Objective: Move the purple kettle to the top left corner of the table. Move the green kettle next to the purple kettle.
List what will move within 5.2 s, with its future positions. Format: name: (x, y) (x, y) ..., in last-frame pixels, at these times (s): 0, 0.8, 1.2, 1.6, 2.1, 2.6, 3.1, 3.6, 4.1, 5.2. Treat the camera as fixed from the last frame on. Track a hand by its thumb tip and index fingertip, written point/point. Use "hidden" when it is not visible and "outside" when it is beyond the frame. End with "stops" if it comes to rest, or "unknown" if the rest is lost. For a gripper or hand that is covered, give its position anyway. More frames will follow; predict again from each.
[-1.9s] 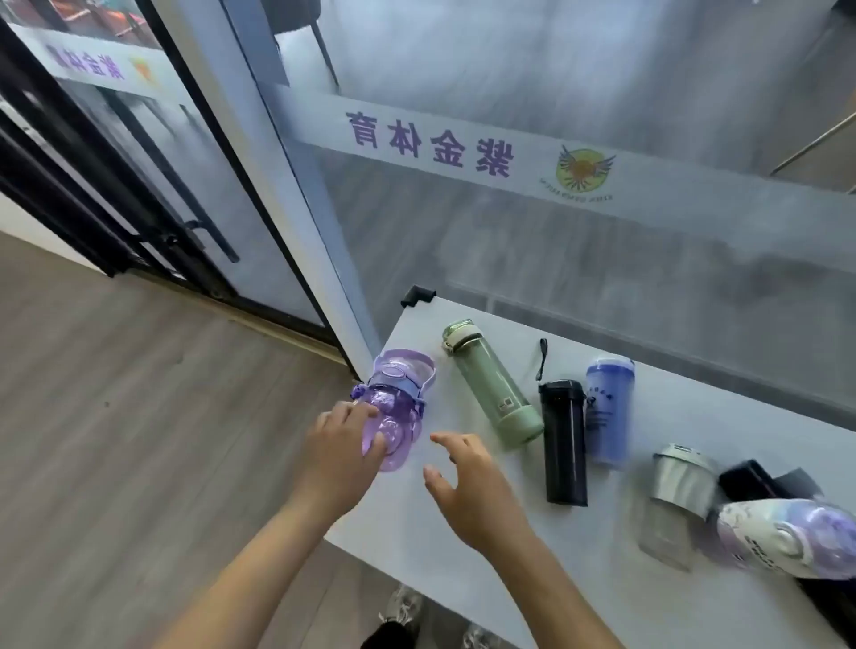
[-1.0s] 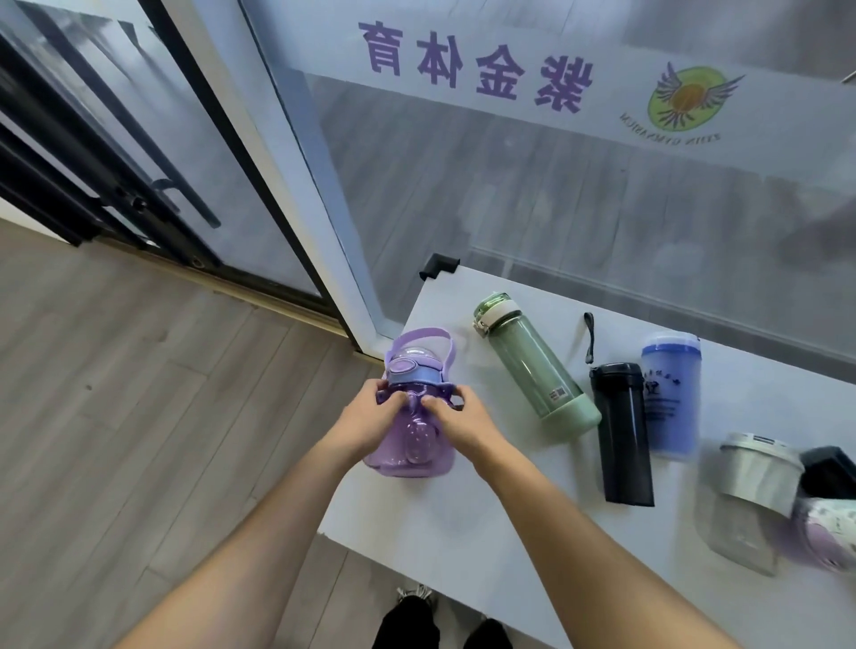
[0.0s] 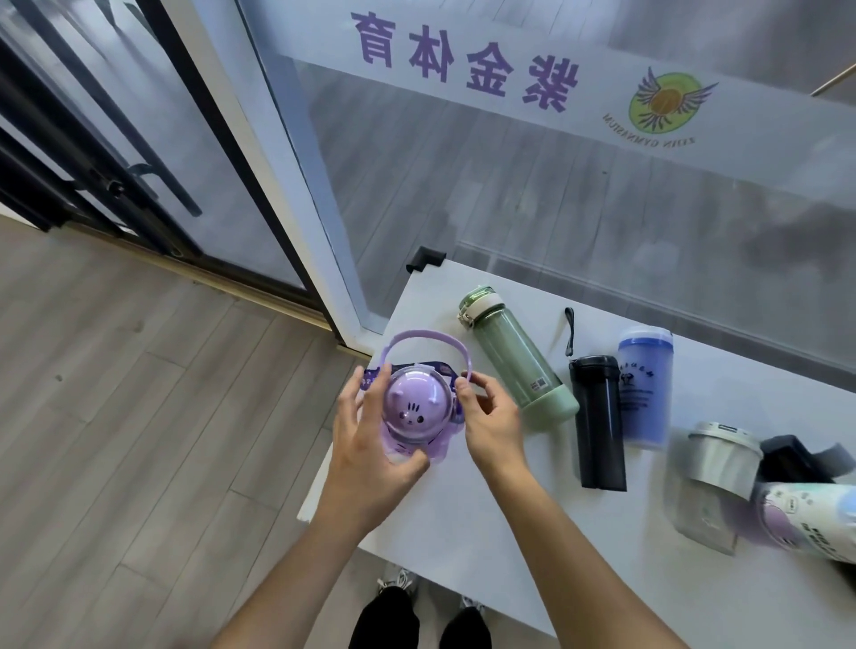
purple kettle with handle: (419, 408) (434, 327) (453, 272) (465, 259) (458, 261) stops
green kettle bottle: (518, 356) (502, 359) (505, 375) (509, 385) (516, 394) (546, 309) (553, 278) stops
left hand: (433, 448)/(394, 369) (441, 349)/(424, 284) (458, 291)/(446, 229) (469, 276)/(459, 215) (462, 286)/(468, 233) (450, 292)/(468, 238) (443, 297)/(467, 237) (444, 297)/(467, 237) (451, 299)/(463, 237) (610, 420)/(603, 385)
right hand: (462, 379)/(461, 376) (491, 379)/(523, 340) (493, 398)/(533, 368) (498, 408)/(538, 380) (490, 384)/(531, 366) (526, 313)/(561, 288) (530, 294)/(570, 260) (530, 301)/(572, 264) (530, 305)/(568, 267) (673, 401)/(683, 372)

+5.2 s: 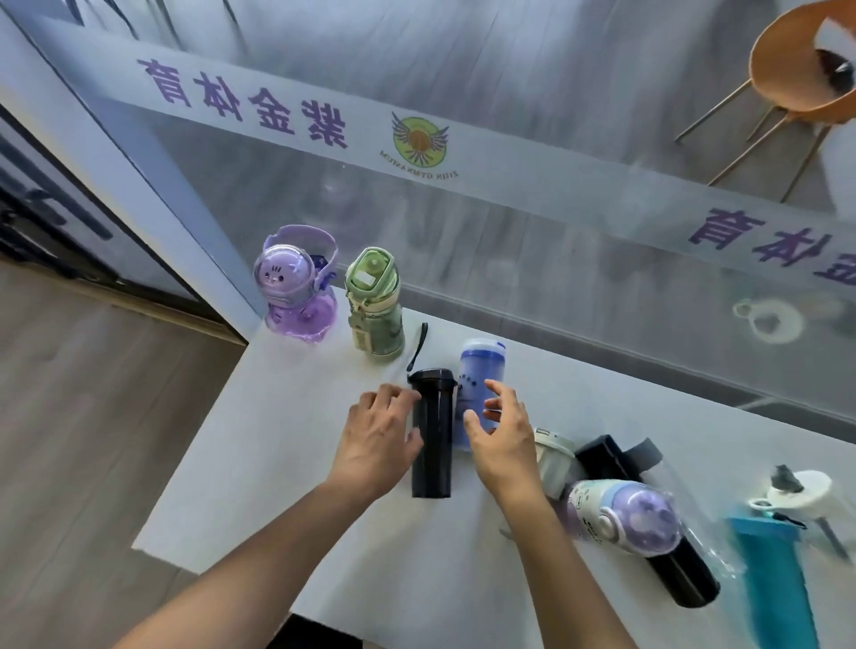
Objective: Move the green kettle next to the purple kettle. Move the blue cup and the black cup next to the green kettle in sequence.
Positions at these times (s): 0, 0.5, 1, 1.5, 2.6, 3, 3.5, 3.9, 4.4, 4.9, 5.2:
periwinkle blue cup: (479, 388) (479, 388) (479, 397) (461, 333) (454, 332) stops
black cup with strap: (432, 434) (432, 435) (376, 530) (374, 533) (382, 522) (441, 464) (526, 382) (526, 356) stops
left hand: (415, 431)/(415, 398) (449, 435)/(450, 374) (389, 531)/(409, 464) (383, 529)/(403, 464) (393, 532)/(368, 440) (422, 509)/(424, 435) (421, 377)/(466, 321) (424, 372)/(466, 320) (431, 373)/(463, 323) (476, 401)/(497, 372) (522, 449)/(542, 421)
right hand: (471, 409)/(486, 382) (488, 392)/(501, 369) (463, 362)/(502, 351) (446, 346)/(483, 304) (427, 455)/(462, 418) (434, 458)/(466, 432) (514, 392)/(549, 354) (517, 364)/(549, 329) (513, 364)/(553, 328) (613, 383)/(634, 356) (678, 416)/(689, 390)

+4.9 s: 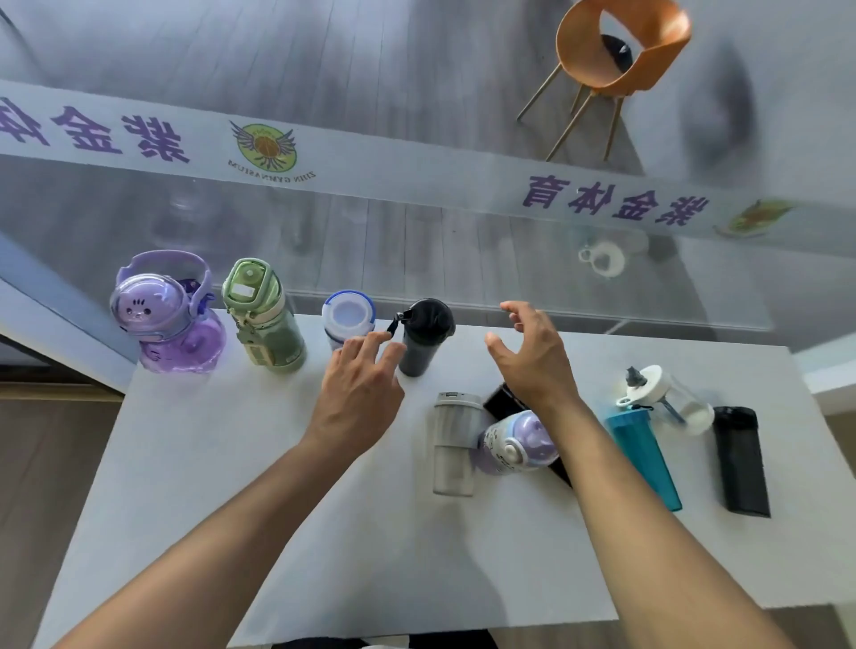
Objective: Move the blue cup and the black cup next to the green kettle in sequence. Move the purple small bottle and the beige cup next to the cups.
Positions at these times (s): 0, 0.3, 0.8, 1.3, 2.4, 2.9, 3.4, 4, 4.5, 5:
small purple and white patterned bottle: (518, 442) (518, 442) (518, 442) (518, 442) (523, 420) (506, 356) (502, 345) stops
beige and clear cup: (456, 444) (456, 444) (456, 444) (466, 451) (462, 466) (460, 467) (461, 468) (458, 469) (458, 469) (503, 442)
slim transparent bottle with gray cap: (564, 414) (564, 414) (564, 414) (598, 437) hidden (600, 463) stops
black thermos with gold pattern: (532, 436) (532, 436) (532, 436) (561, 446) (620, 479) stops
left hand: (382, 383)/(395, 352) (432, 414)/(444, 384) (470, 449)/(476, 397) (472, 480)/(478, 407) (466, 505)/(471, 429) (464, 504)/(469, 426) (463, 503)/(471, 426) (468, 504)/(454, 425) (471, 503)/(428, 433) (503, 489)/(484, 425)
right hand: (491, 336)/(503, 309) (546, 350)/(550, 327) (559, 407)/(553, 382) (542, 453)/(544, 406) (516, 439)/(518, 389) (498, 363)/(507, 324) (494, 351)/(510, 311) (488, 353)/(512, 311) (508, 434)/(528, 397) (509, 433)/(527, 397)

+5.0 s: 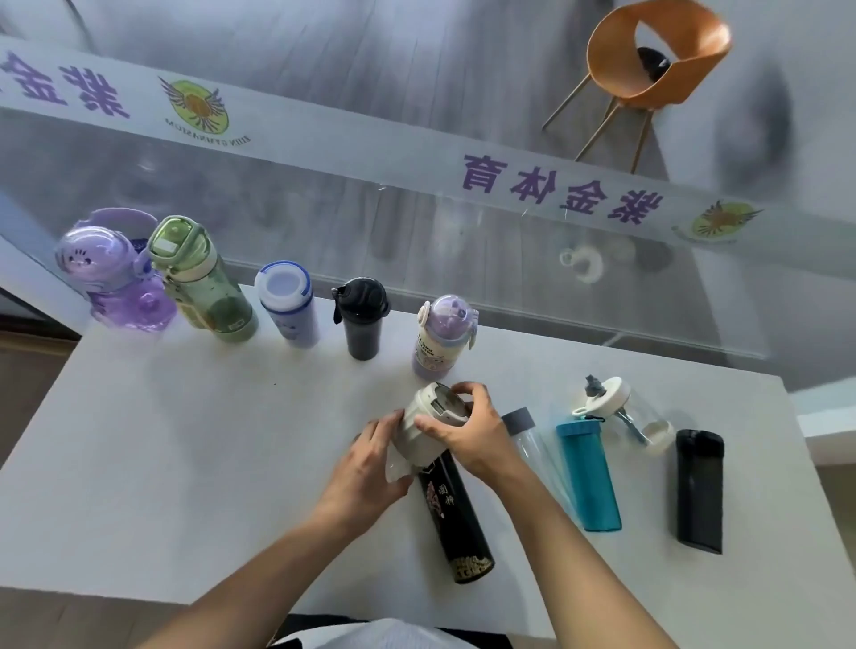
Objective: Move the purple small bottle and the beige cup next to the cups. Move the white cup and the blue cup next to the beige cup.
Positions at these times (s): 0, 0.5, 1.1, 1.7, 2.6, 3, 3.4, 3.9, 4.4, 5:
beige and clear cup: (423, 431) (512, 371) (515, 353) stops
clear cup with white lid and straw: (627, 412) (627, 412) (627, 412) (627, 412) (624, 407) (611, 406) (609, 393) (577, 365) stops
teal blue cup: (590, 475) (590, 475) (590, 475) (590, 475) (590, 475) (590, 475) (590, 475) (590, 475) (590, 475) (604, 496)
black thermos with gold pattern: (451, 504) (467, 503) (470, 499) (464, 496) (506, 486) (520, 481) stops
left hand: (411, 477)/(402, 410) (454, 493)/(429, 427) (455, 495)/(437, 438) (452, 494)/(439, 437) (488, 486)/(491, 430) (496, 484)/(501, 430) (500, 481)/(505, 429) (501, 481)/(507, 431) stops
right hand: (417, 418)/(452, 387) (515, 383)/(541, 337) (509, 376)/(525, 326) (503, 369)/(521, 319) (607, 406)/(631, 370) (592, 414)/(611, 378) (599, 398)/(617, 362) (574, 380)/(596, 338) (572, 383)/(606, 336) (578, 467)/(605, 450)

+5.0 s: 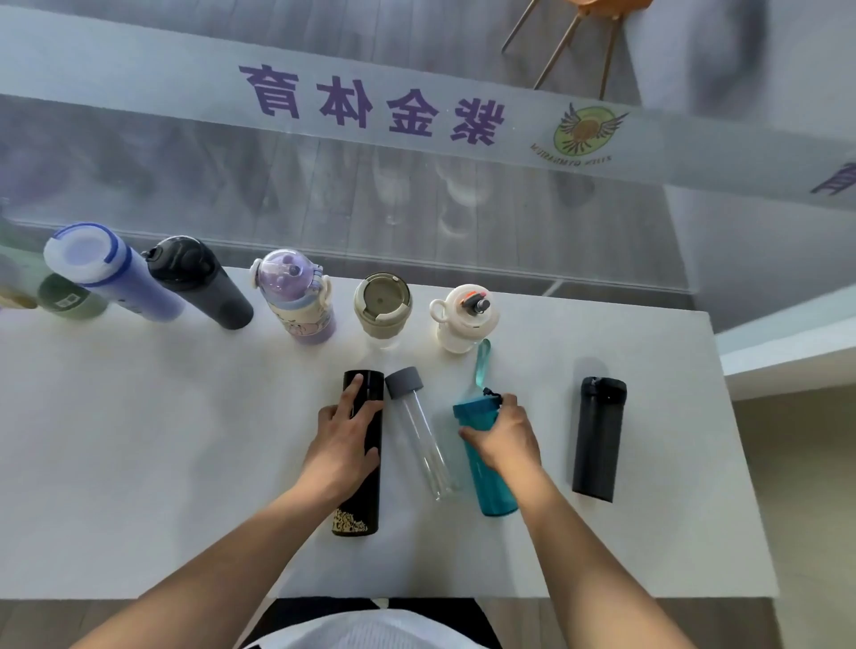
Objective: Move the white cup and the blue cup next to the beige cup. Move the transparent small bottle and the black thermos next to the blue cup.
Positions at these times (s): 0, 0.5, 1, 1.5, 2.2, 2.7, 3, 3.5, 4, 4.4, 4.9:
teal blue cup: (487, 455) (558, 366) (554, 330) stops
slim transparent bottle with gray cap: (420, 434) (420, 434) (420, 434) (420, 434) (431, 428) (537, 434) (655, 385) (643, 338) (633, 347) (610, 336) (613, 330)
black thermos with gold pattern: (358, 452) (362, 456) (370, 462) (370, 462) (370, 464) (445, 470) (476, 464) (514, 475) (519, 476) stops
left hand: (370, 448)/(381, 401) (377, 449)/(387, 403) (383, 458)/(394, 411) (382, 462)/(391, 404) (391, 455)/(366, 391) (469, 466)/(457, 396) (501, 460)/(486, 392) (531, 472)/(522, 405) stops
right hand: (458, 428)/(494, 407) (537, 364)/(579, 334) (535, 345)/(573, 309) (531, 349)/(576, 313) (429, 457)/(450, 432) (522, 461)/(549, 434) (622, 417)/(650, 387) (623, 367)/(643, 340) (614, 374)/(631, 340) (596, 358)/(610, 328) (595, 368)/(612, 334)

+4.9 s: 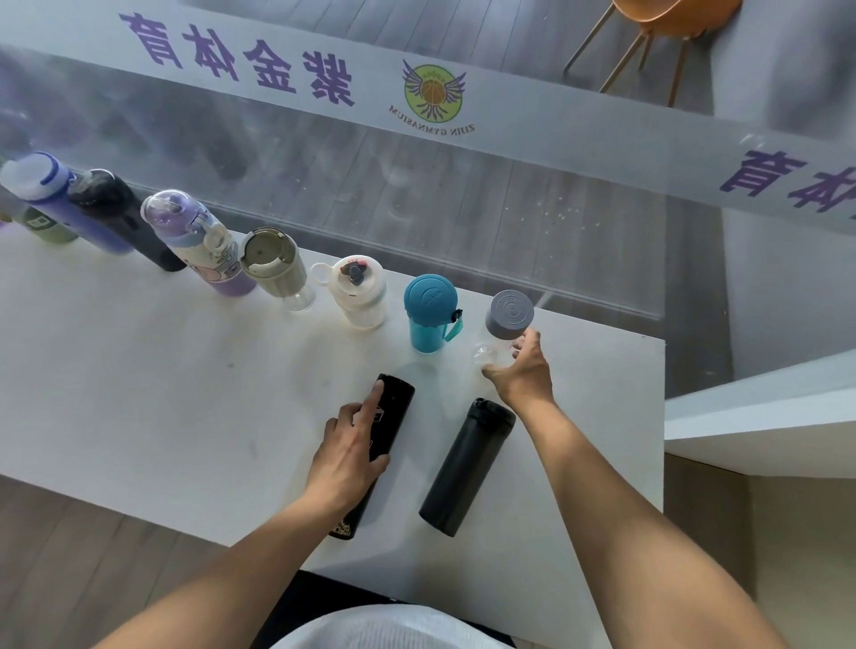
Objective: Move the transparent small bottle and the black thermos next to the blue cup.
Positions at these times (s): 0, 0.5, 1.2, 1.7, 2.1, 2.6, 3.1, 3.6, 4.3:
black thermos with gold pattern: (368, 455) (392, 447) (582, 373) (589, 350) stops
matte black flip-lid flask: (467, 466) (467, 466) (467, 466) (467, 466) (467, 466) (467, 466) (474, 464) (536, 470) (659, 397)
left hand: (385, 454)/(375, 382) (411, 465)/(394, 403) (516, 338)/(518, 280) (510, 342)/(529, 292) (514, 342)/(533, 290) (498, 392)/(503, 337) (473, 493)/(453, 439) (507, 511)/(507, 449) (503, 482)/(500, 442)
right hand: (483, 365)/(517, 335) (434, 420)/(465, 387) (592, 371)/(637, 336) (575, 352)/(621, 311) (580, 352)/(629, 315) (579, 407)/(632, 381) (533, 467)/(557, 443) (544, 460)/(576, 431) (638, 402)/(695, 369)

